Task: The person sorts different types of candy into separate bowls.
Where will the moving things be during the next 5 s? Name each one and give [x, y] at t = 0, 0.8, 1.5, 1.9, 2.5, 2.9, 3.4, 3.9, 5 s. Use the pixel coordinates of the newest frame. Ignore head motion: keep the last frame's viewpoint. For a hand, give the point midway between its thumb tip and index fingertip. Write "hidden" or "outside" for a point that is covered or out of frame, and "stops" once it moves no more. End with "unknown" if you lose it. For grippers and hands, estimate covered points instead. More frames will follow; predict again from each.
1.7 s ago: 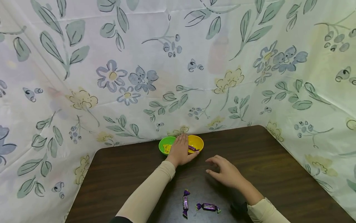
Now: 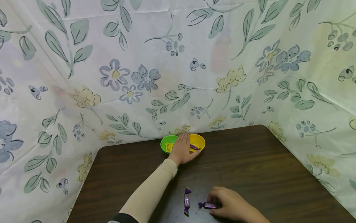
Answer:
purple wrapped candy: [210, 205] [206, 203] [206, 196] [209, 185] [214, 173] [215, 165] [214, 158] [210, 153] [206, 147]
right hand: [209, 211] [206, 208] [206, 200] [209, 189] [214, 176] [216, 168] [214, 162] [212, 157] [207, 149]

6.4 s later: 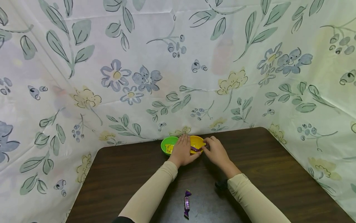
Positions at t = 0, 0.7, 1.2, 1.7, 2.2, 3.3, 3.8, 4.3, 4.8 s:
right hand: [203, 146] [204, 151] [207, 158] [202, 175] [195, 190] [187, 204] [184, 207] [186, 212] [187, 208]

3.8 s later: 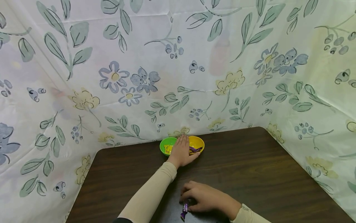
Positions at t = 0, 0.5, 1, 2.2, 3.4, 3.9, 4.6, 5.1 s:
purple wrapped candy: [186, 208] [186, 209] [187, 204] [197, 184] [214, 160] [213, 156] [207, 149] [204, 147]
right hand: [183, 207] [185, 212] [186, 208] [195, 187] [211, 163] [210, 159] [205, 152] [202, 149]

